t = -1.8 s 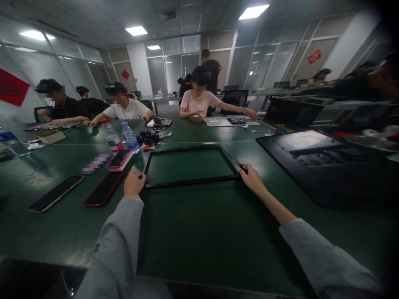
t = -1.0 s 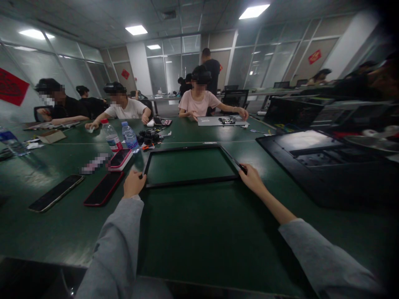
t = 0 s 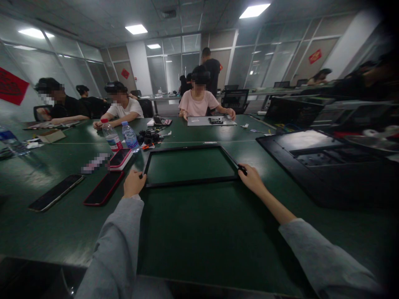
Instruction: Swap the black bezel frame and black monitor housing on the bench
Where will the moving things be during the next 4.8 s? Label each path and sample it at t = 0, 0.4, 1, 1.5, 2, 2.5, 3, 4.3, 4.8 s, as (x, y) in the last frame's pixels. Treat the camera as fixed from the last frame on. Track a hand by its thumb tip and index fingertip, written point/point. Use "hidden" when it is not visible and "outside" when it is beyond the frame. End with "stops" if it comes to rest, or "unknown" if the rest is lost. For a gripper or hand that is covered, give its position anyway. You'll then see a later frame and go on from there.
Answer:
black bezel frame: (189, 164) (189, 165) (188, 164) (191, 166) (190, 166) (190, 166) (190, 165) (190, 165) (191, 150)
left hand: (145, 174)/(144, 173) (145, 174)/(144, 174) (145, 174)/(143, 173) (146, 174)/(145, 174) (147, 175)/(144, 173) (146, 174)/(145, 174) (146, 174)/(144, 173) (165, 185)/(160, 183) (161, 177)/(157, 175)

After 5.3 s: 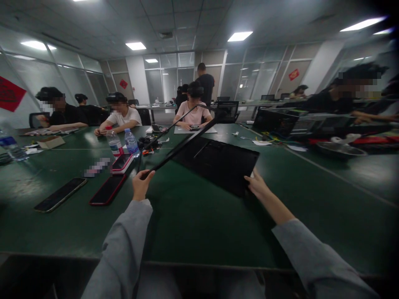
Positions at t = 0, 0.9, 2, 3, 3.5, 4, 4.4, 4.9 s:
black bezel frame: (178, 138) (190, 156) (186, 165) stops
black monitor housing: (215, 164) (189, 163) (186, 166) stops
left hand: (154, 171)/(150, 171) (161, 180)/(157, 177) (145, 175)/(139, 172) (143, 173)/(141, 172) (144, 173)/(141, 172) (144, 174)/(141, 173) (142, 173)/(138, 174) (142, 174)/(140, 171)
right hand: (243, 175)/(245, 162) (233, 163)/(234, 160) (232, 172)/(230, 166) (229, 168)/(228, 163) stops

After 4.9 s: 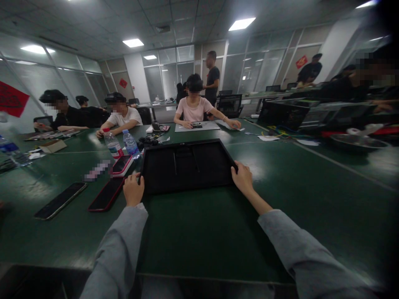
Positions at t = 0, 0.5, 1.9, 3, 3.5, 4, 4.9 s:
left hand: (142, 177)/(140, 174) (144, 178)/(143, 173) (167, 176)/(165, 170) (166, 176)/(165, 168) (166, 176)/(165, 167) (171, 178)/(173, 170) (171, 177)/(173, 174)
right hand: (233, 167)/(235, 162) (236, 168)/(235, 162) (209, 171)/(207, 165) (210, 171)/(207, 164) (210, 171)/(208, 162) (201, 175)/(199, 167) (201, 175)/(198, 169)

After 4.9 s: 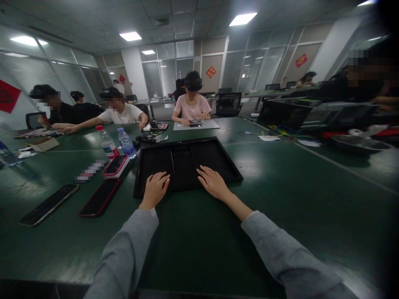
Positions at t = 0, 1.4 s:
left hand: (168, 180)/(171, 175) (140, 178)/(136, 175)
right hand: (199, 178)/(197, 170) (214, 173)/(209, 167)

